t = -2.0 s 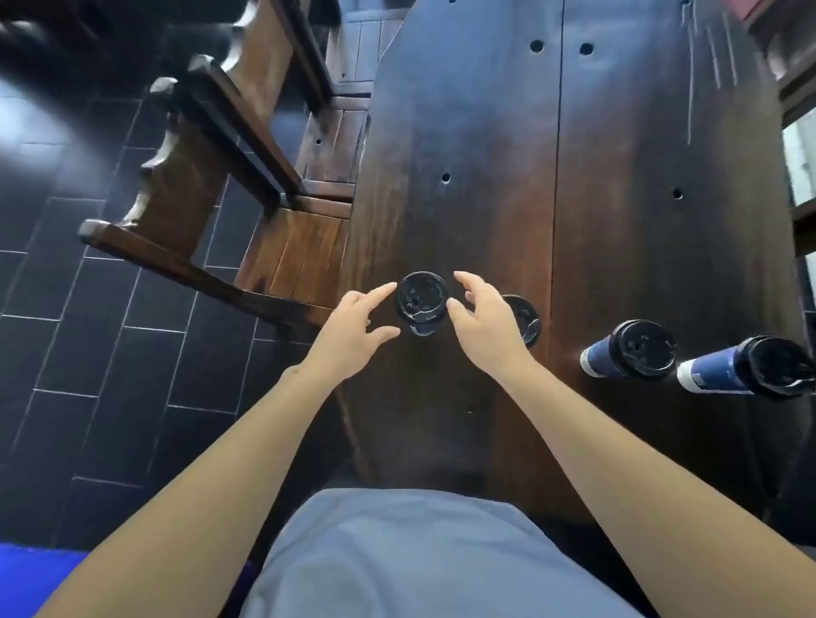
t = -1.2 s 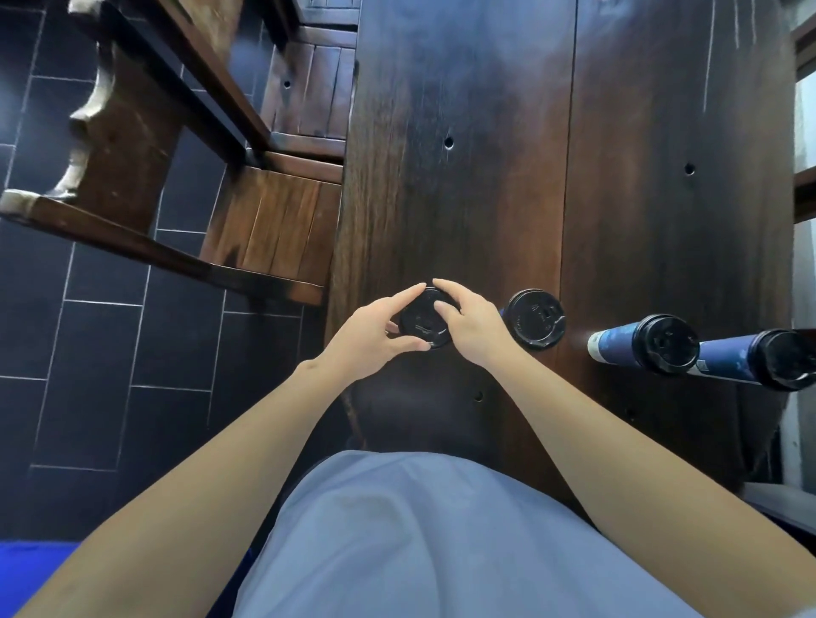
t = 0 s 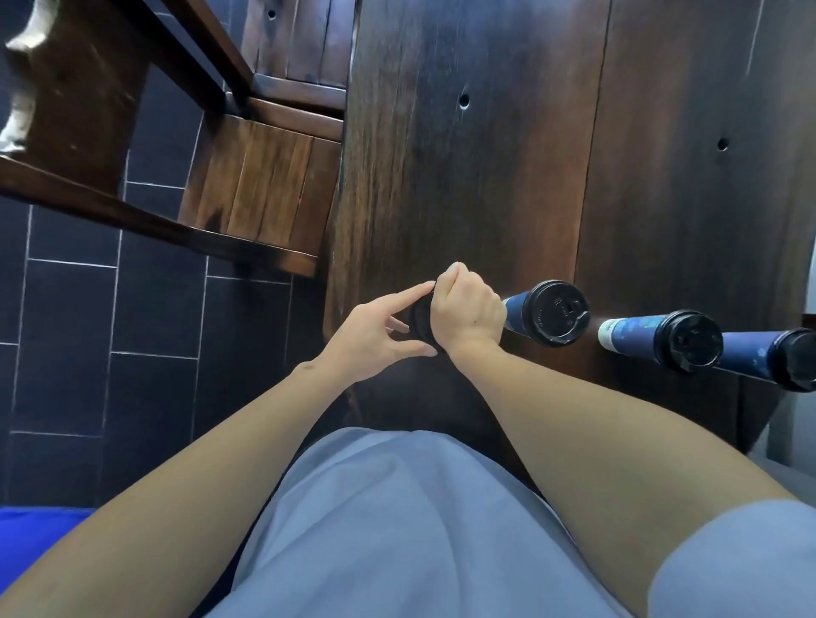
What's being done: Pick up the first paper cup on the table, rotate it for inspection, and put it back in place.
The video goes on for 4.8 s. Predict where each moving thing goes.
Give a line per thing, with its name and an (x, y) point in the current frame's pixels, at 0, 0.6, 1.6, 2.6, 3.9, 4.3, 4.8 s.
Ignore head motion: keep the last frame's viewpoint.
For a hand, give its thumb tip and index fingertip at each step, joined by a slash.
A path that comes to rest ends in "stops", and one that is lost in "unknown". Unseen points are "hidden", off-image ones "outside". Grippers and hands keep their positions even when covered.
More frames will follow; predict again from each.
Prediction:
blue paper cup with black lid: (426, 319) (427, 318) (443, 308) (497, 336) (544, 401) (528, 418) (460, 464)
left hand: (432, 345)/(428, 281) (432, 347)/(429, 279) (434, 334)/(432, 271) (455, 352)/(456, 277) (432, 430)/(447, 317) (412, 463)/(424, 360) (345, 551)/(352, 423)
right hand: (450, 265)/(448, 285) (457, 266)/(450, 291) (451, 342)/(456, 274) (513, 317)/(518, 284) (659, 444)/(673, 338) (640, 458)/(663, 343) (579, 489)/(594, 389)

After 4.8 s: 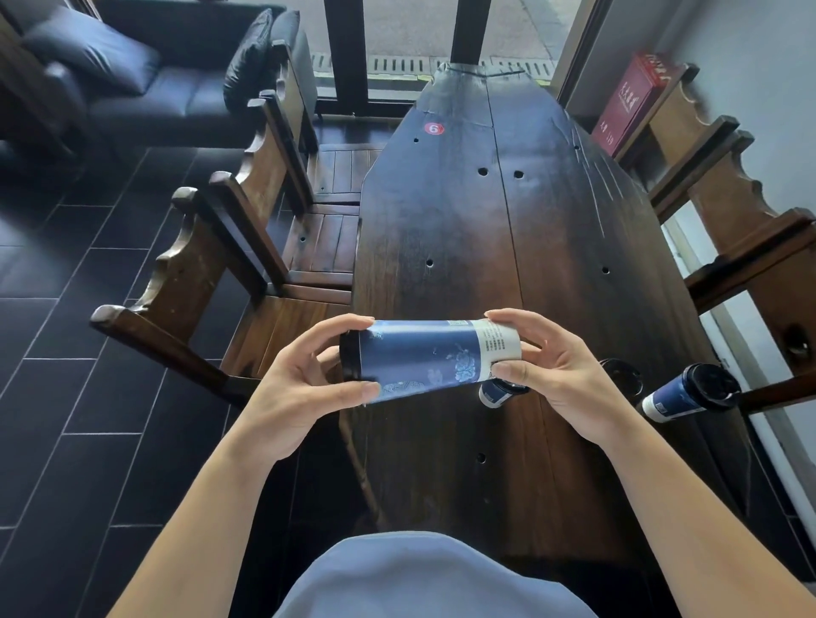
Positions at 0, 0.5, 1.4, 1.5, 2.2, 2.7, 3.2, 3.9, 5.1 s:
blue paper cup with black lid: (428, 357) (424, 365) (504, 328) (504, 326) (502, 312) (504, 319) (506, 320) (509, 305) (508, 308)
left hand: (373, 391)/(374, 326) (372, 412)/(374, 343) (458, 360)/(454, 293) (460, 361)/(453, 283) (452, 345)/(449, 276) (449, 361)/(453, 291) (449, 361)/(453, 291) (460, 330)/(453, 266) (470, 308)/(459, 233)
right hand: (494, 369)/(490, 321) (493, 388)/(485, 332) (557, 361)/(554, 297) (559, 355)/(555, 295) (564, 340)/(557, 277) (570, 345)/(560, 282) (564, 349)/(555, 284) (565, 342)/(563, 277) (564, 344)/(542, 322)

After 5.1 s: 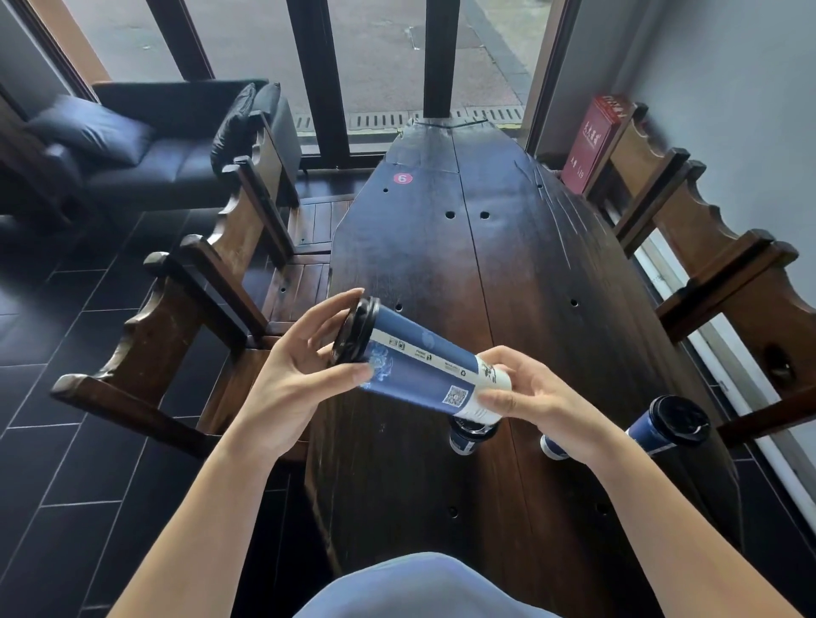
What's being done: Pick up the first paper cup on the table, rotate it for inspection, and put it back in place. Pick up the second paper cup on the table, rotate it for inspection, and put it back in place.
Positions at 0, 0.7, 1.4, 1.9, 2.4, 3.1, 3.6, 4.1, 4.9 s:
blue paper cup with black lid: (418, 364) (410, 373) (404, 385) (403, 369) (389, 422) (366, 379) (362, 392) stops
blue paper cup with black lid: (469, 435) (469, 435) (469, 435) (469, 435) (469, 435) (469, 435) (469, 435) (469, 435) (458, 420)
left hand: (367, 370)/(362, 294) (400, 304)/(404, 295) (404, 319)/(400, 305) (400, 329)/(388, 297) (388, 399)/(380, 380) (369, 413)/(363, 376) (365, 433)/(361, 392) (360, 436)/(353, 378) (455, 415)/(450, 381)
right hand: (477, 397)/(466, 372) (384, 470)/(391, 389) (429, 321)/(420, 299) (418, 330)/(420, 290) (385, 397)/(396, 380) (373, 406)/(383, 373) (373, 428)/(376, 388) (374, 432)/(390, 374) (460, 417)/(461, 379)

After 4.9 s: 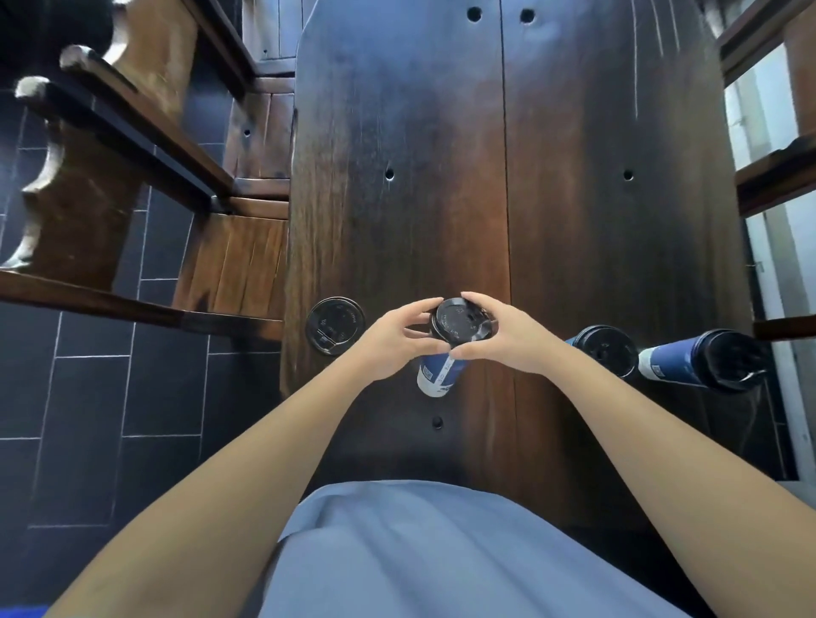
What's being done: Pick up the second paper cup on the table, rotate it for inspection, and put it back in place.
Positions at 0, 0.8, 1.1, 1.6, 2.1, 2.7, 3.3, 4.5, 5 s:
blue paper cup with black lid: (450, 342) (414, 340) (414, 341) (412, 343) (432, 334) (434, 370) (465, 445) (422, 349) (401, 351)
left hand: (445, 348)/(444, 300) (421, 363)/(412, 306) (420, 365)/(410, 311) (420, 364)/(407, 307) (425, 362)/(410, 307) (434, 352)/(429, 309) (424, 450)/(456, 343) (319, 438)/(306, 286) (283, 451)/(280, 314)
right hand: (452, 351)/(459, 296) (421, 279)/(416, 304) (425, 286)/(422, 309) (419, 287)/(420, 310) (439, 364)/(434, 305) (442, 349)/(440, 304) (411, 377)/(420, 321) (529, 409)/(525, 298) (515, 395)/(518, 283)

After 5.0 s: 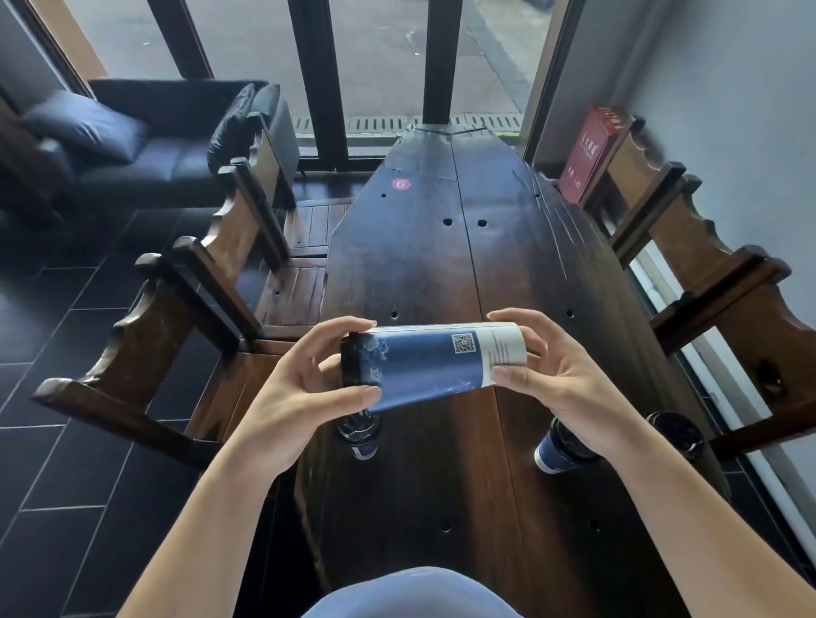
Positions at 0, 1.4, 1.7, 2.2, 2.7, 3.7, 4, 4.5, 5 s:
blue paper cup with black lid: (431, 362) (438, 359) (435, 354) (438, 355) (436, 355) (443, 359) (442, 370) (442, 378) (449, 384)
left hand: (375, 399)/(374, 332) (384, 408)/(376, 318) (383, 397)/(368, 305) (384, 405)/(376, 315) (376, 404)/(373, 320) (386, 408)/(379, 321) (380, 396)/(374, 325) (384, 402)/(380, 325) (396, 422)/(392, 343)
right hand: (496, 377)/(489, 322) (492, 392)/(493, 325) (490, 387)/(496, 321) (489, 388)/(492, 320) (490, 388)/(491, 323) (502, 387)/(497, 328) (501, 401)/(494, 332) (499, 411)/(489, 342) (509, 388)/(497, 350)

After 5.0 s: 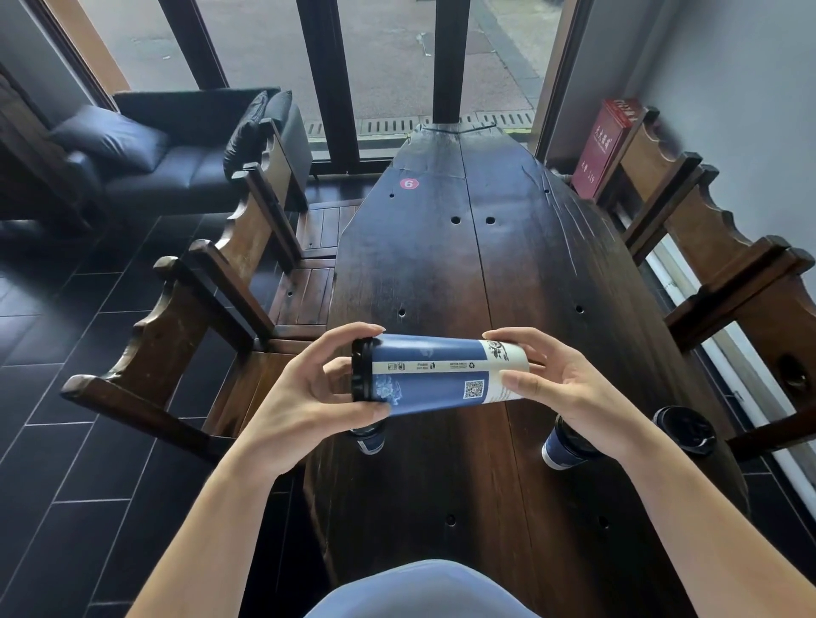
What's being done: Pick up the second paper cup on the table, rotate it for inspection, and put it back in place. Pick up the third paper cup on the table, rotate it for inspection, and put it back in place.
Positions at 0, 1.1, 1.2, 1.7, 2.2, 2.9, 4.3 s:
blue paper cup with black lid: (439, 372) (449, 375) (446, 373) (446, 388) (453, 410) (433, 416) (428, 420)
blue paper cup with black lid: (569, 446) (569, 446) (569, 446) (569, 446) (569, 446) (569, 446) (647, 378)
left hand: (386, 409)/(384, 333) (445, 341)/(437, 298) (441, 335)/(433, 298) (451, 357)/(442, 312) (448, 430)/(438, 379) (435, 437)/(419, 395) (585, 427)/(545, 384)
right hand: (497, 375)/(489, 340) (417, 465)/(435, 383) (423, 457)/(437, 382) (465, 336)/(460, 308) (457, 416)/(456, 370) (444, 428)/(441, 390) (582, 448)/(577, 382)

